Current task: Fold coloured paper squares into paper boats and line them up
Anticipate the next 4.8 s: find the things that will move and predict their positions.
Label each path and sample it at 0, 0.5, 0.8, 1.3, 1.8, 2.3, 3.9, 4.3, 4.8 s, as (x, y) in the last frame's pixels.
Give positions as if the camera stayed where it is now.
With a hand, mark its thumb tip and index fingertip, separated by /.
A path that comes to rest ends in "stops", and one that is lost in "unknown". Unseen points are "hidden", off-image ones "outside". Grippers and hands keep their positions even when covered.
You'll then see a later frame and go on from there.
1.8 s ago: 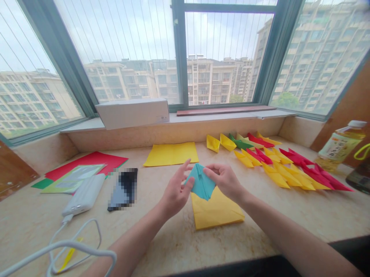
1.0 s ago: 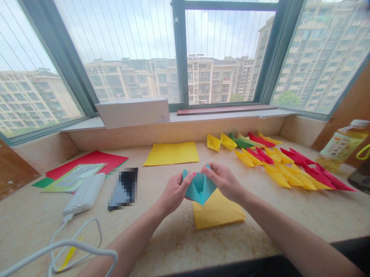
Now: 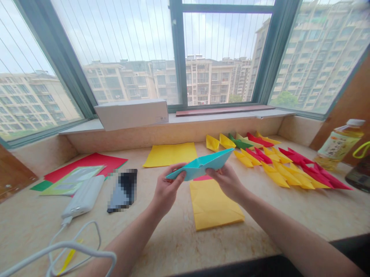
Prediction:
teal paper boat: (199, 166) (203, 172) (201, 178) (202, 188) (203, 192) (202, 180) (206, 158) (198, 149) (198, 145)
left hand: (186, 172)/(185, 164) (198, 190)/(198, 193) (199, 185)/(202, 191) (204, 191)/(209, 199) (205, 191)/(204, 199) (197, 189)/(196, 169) (184, 180)/(187, 180) stops
right hand: (206, 170)/(202, 167) (206, 173)/(204, 173) (203, 178)/(202, 187) (211, 169)/(215, 195) (213, 169)/(217, 191) (219, 158)/(211, 172) (214, 169)/(213, 169) (204, 160)/(206, 159) (205, 154)/(204, 152)

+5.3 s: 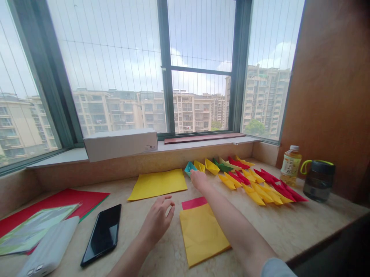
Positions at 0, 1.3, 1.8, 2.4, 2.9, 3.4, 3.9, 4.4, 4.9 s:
yellow paper square: (202, 232) (207, 232) (205, 223) (198, 211) (189, 216) (198, 210) (202, 209) (204, 196) (205, 196)
stack of yellow paper: hidden (211, 231) (208, 236) (208, 236) (208, 236) (208, 236) (200, 234) (199, 230) (197, 232)
left hand: (173, 206)/(176, 208) (187, 227)/(190, 216) (183, 215)/(184, 205) (177, 204)/(177, 205) (173, 203)/(173, 202) (175, 209)/(177, 196) (180, 215)/(184, 209) (185, 216)/(188, 212) (186, 223)/(189, 218)
right hand: (190, 181)/(192, 176) (206, 208)/(201, 199) (205, 196)/(202, 198) (205, 200)/(205, 201) (199, 209)/(199, 210) (203, 199)/(202, 203) (206, 194)/(208, 199) (208, 185)/(209, 191) (208, 186)/(208, 191)

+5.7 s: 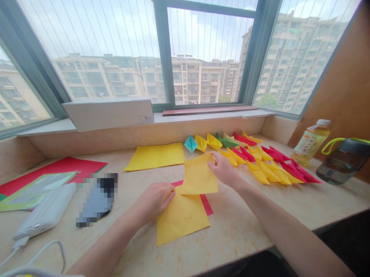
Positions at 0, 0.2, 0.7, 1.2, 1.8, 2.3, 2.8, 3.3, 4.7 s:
yellow paper square: (199, 175) (200, 171) (190, 179) (186, 181) (183, 168) (180, 164) (180, 159) (178, 166) (181, 182)
stack of yellow paper: (182, 215) (179, 217) (170, 226) stops
left hand: (175, 194)/(174, 200) (174, 192)/(176, 193) (173, 176)/(179, 176) (171, 176)/(174, 181) (177, 187)/(176, 172) (178, 186)/(182, 186) (170, 176)/(162, 163) (175, 178)/(176, 178) (177, 181)/(178, 177)
right hand: (208, 162)/(205, 158) (208, 161)/(206, 153) (199, 164)/(194, 162) (199, 165)/(196, 170) (199, 166)/(197, 169) (200, 165)/(198, 168) (199, 164)/(201, 153) (194, 171)/(193, 171) (192, 183)/(187, 183)

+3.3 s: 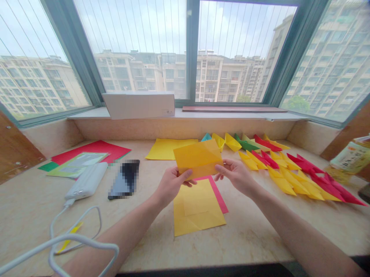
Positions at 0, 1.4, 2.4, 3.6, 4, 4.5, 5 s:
yellow paper square: (198, 159) (199, 175) (200, 186) (207, 190) (204, 194) (206, 191) (208, 190)
left hand: (195, 170)/(195, 171) (196, 173)/(196, 170) (208, 189)/(207, 193) (214, 201)/(215, 201) (213, 194)/(214, 192) (200, 173)/(207, 185) (206, 181)/(210, 182)
right hand: (215, 166)/(212, 167) (210, 178)/(205, 177) (206, 175)/(207, 157) (206, 174)/(204, 169) (207, 186)/(196, 176) (206, 178)/(199, 173) (207, 175)/(205, 166)

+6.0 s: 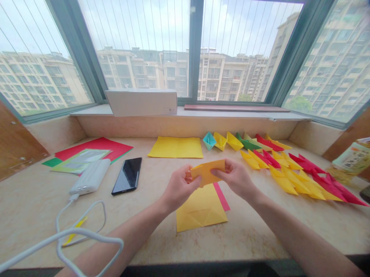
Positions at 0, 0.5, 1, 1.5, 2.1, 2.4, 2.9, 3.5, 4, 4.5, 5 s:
yellow paper square: (208, 172) (202, 178) (205, 180) (207, 177) (207, 176) (208, 175) (205, 175) (203, 178) (200, 178) (200, 181) (201, 182)
left hand: (205, 178)/(201, 176) (207, 175)/(209, 180) (201, 169)/(209, 176) (204, 173)/(206, 174) (206, 175)/(208, 175) (204, 174)/(204, 169) (206, 177)/(201, 176) (208, 180)/(202, 192) (206, 177)/(202, 193) (204, 174)/(204, 187) (203, 176)/(197, 195)
right hand: (211, 171)/(211, 168) (209, 180)/(199, 171) (211, 180)/(200, 174) (212, 170)/(209, 160) (210, 172)/(207, 170) (215, 169)/(212, 168) (214, 172)/(205, 169) (209, 171)/(208, 179) (207, 172)/(207, 185) (203, 175)/(202, 184) (204, 175)/(200, 178)

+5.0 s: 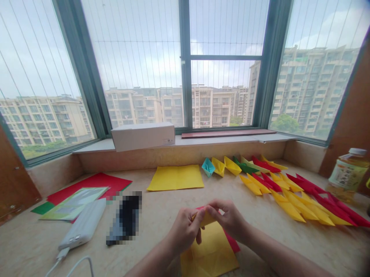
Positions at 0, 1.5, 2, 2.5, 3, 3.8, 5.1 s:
yellow paper square: (206, 217) (202, 198) (200, 207) (203, 203) (204, 207) (203, 203) (211, 224)
left hand: (207, 211)/(204, 234) (200, 202)/(198, 197) (199, 200)/(190, 192) (196, 213)/(199, 204) (207, 217)/(207, 199) (204, 216)/(201, 192) (202, 223)/(207, 228)
right hand: (208, 209)/(205, 213) (214, 204)/(207, 192) (211, 220)/(201, 204) (218, 198)/(210, 191) (214, 199)/(215, 181) (217, 201)/(211, 200) (210, 206)/(212, 211)

